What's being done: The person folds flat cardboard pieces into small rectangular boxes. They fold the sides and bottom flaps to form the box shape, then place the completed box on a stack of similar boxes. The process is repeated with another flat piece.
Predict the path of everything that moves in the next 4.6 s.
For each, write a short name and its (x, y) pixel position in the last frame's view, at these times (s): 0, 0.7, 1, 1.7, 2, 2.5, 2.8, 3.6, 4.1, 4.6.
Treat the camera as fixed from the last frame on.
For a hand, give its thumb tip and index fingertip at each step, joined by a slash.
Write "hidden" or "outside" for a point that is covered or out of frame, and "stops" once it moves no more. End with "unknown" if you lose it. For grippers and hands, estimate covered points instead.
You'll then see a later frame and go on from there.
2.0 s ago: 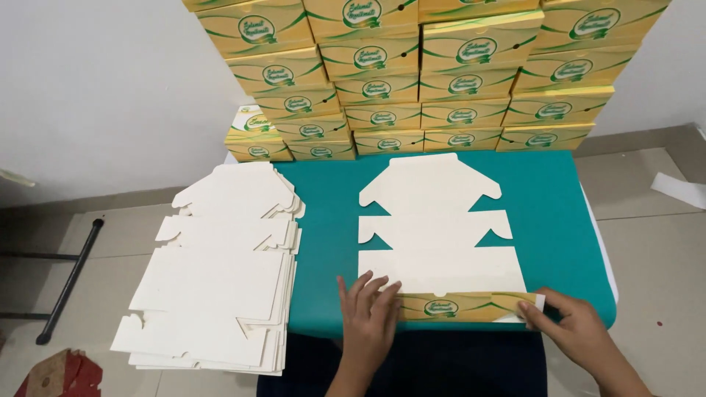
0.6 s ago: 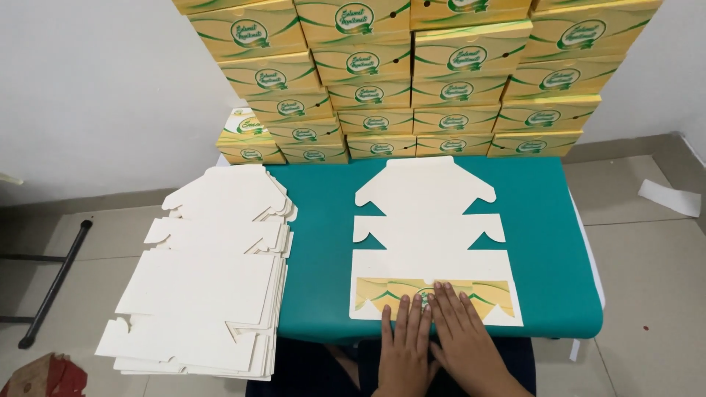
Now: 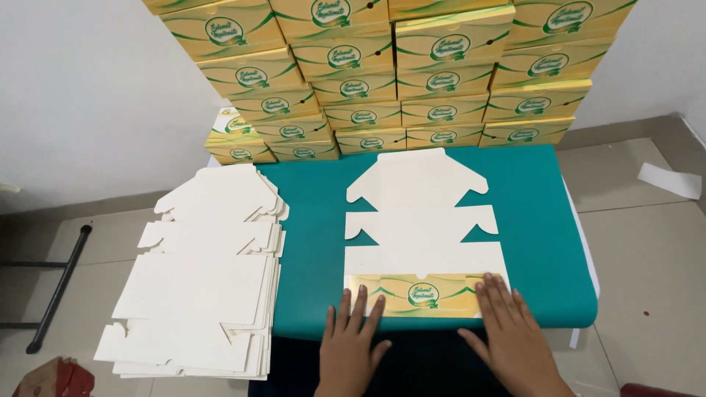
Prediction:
yellow and white cardboard box blank: (421, 236) (421, 232) (420, 234) (422, 236) (420, 238) (420, 239) (421, 238) (414, 239) (427, 263) (423, 252)
left hand: (392, 342)/(383, 296) (390, 342)/(379, 296) (385, 333)/(366, 289) (430, 342)/(420, 294) (443, 338)/(418, 284) (446, 337)/(416, 285) (429, 319)/(417, 282) (373, 297)/(335, 264) (364, 297)/(347, 274) (399, 300)/(384, 282)
right hand: (461, 333)/(479, 282) (437, 316)/(431, 278) (441, 318)/(426, 290) (429, 229)/(425, 224) (421, 227)/(416, 220) (447, 308)/(445, 278) (428, 312)/(418, 283) (457, 298)/(465, 256) (485, 309)/(483, 281) (466, 277)/(478, 247)

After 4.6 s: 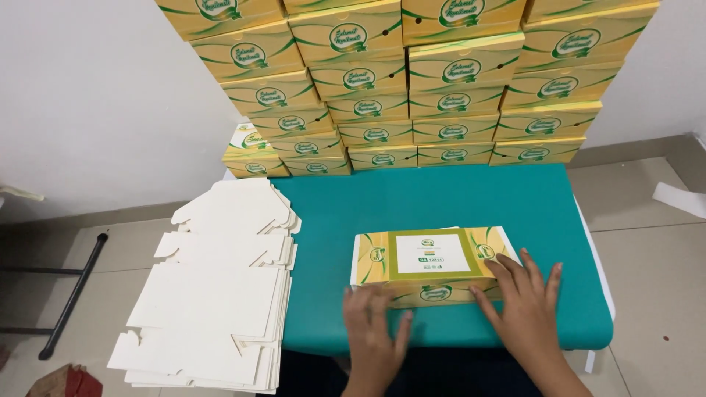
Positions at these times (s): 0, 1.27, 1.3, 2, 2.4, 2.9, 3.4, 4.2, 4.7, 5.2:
yellow and white cardboard box blank: (432, 266) (432, 252) (432, 252) (433, 252) (433, 252) (432, 249) (489, 220) (453, 254) stops
left hand: (408, 313)/(393, 294) (442, 347)/(419, 284) (440, 348)/(420, 286) (419, 325)/(398, 295) (415, 329)/(398, 294) (411, 332)/(400, 297) (415, 333)/(399, 290) (354, 303)/(356, 280) (357, 281)/(346, 266) (364, 314)/(361, 279)
right hand: (475, 292)/(488, 262) (435, 315)/(425, 298) (439, 315)/(429, 299) (419, 323)/(410, 302) (439, 319)/(434, 301) (506, 237)/(522, 213) (554, 263)/(562, 243) (402, 345)/(390, 314) (376, 321)/(370, 284) (364, 320)/(363, 278)

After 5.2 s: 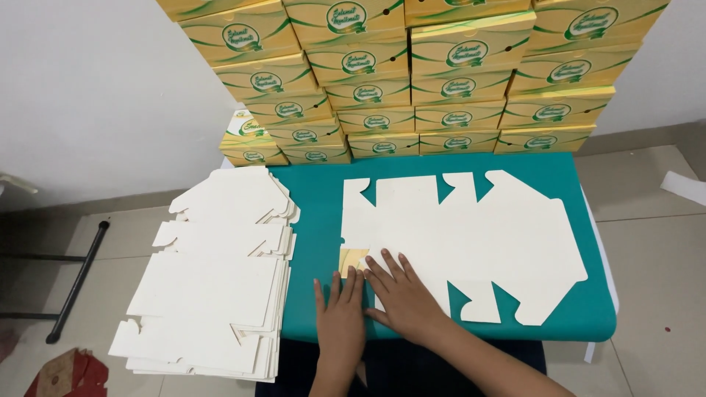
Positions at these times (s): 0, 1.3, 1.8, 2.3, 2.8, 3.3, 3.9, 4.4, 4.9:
left hand: (363, 305)/(360, 270) (400, 307)/(378, 269) (398, 306)/(380, 273) (400, 308)/(381, 271) (399, 307)/(379, 273) (403, 307)/(376, 271) (459, 338)/(439, 286) (463, 340)/(449, 288) (464, 342)/(450, 288)
right hand: (363, 311)/(362, 269) (420, 269)/(425, 247) (410, 292)/(405, 276) (414, 293)/(408, 273) (448, 298)/(441, 277) (454, 323)/(446, 278) (468, 316)/(454, 284) (462, 291)/(467, 262) (465, 295)/(464, 264)

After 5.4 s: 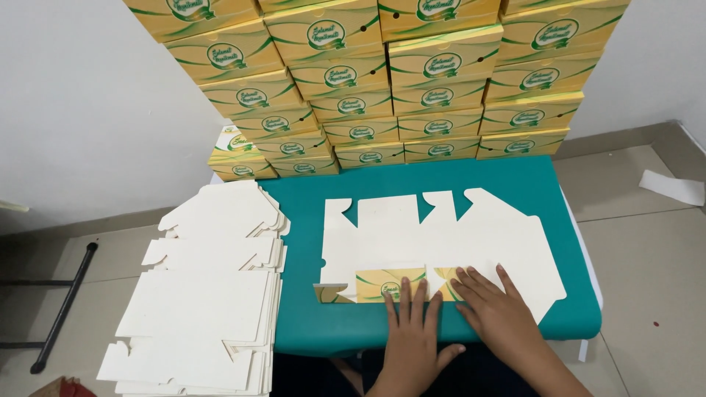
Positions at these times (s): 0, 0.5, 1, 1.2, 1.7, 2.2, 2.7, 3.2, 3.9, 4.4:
left hand: (467, 347)/(440, 292) (485, 353)/(477, 288) (492, 358)/(489, 293) (489, 353)/(487, 291) (487, 351)/(489, 292) (485, 350)/(487, 293) (487, 352)/(488, 293) (493, 344)/(485, 304) (490, 339)/(492, 307) (513, 340)/(503, 296)
right hand: (457, 309)/(451, 280) (491, 344)/(474, 291) (495, 287)/(501, 263) (492, 296)/(490, 274) (493, 321)/(499, 287) (515, 290)/(550, 258) (499, 278)/(519, 242) (500, 253)/(516, 228) (533, 295)/(526, 260) (565, 294)/(559, 258)

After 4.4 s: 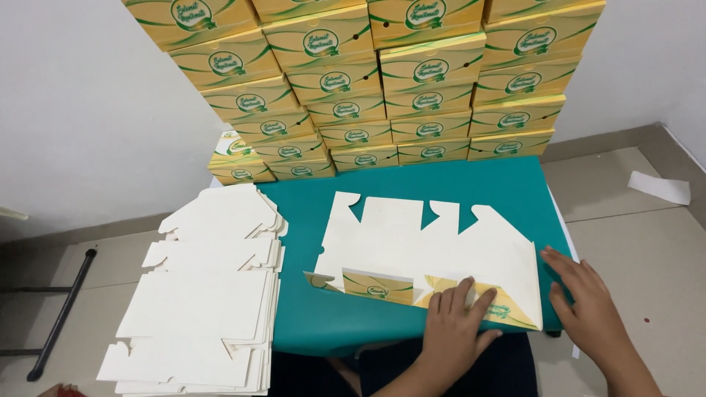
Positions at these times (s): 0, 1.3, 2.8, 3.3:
yellow and white cardboard box blank: (430, 260) (430, 270) (418, 268) (418, 268)
left hand: (502, 332)/(492, 290) (371, 317)/(351, 287) (348, 322)/(324, 295) (368, 321)/(358, 289)
right hand: (551, 286)/(544, 252) (469, 353)/(445, 330) (353, 314)/(349, 292) (369, 314)/(362, 295)

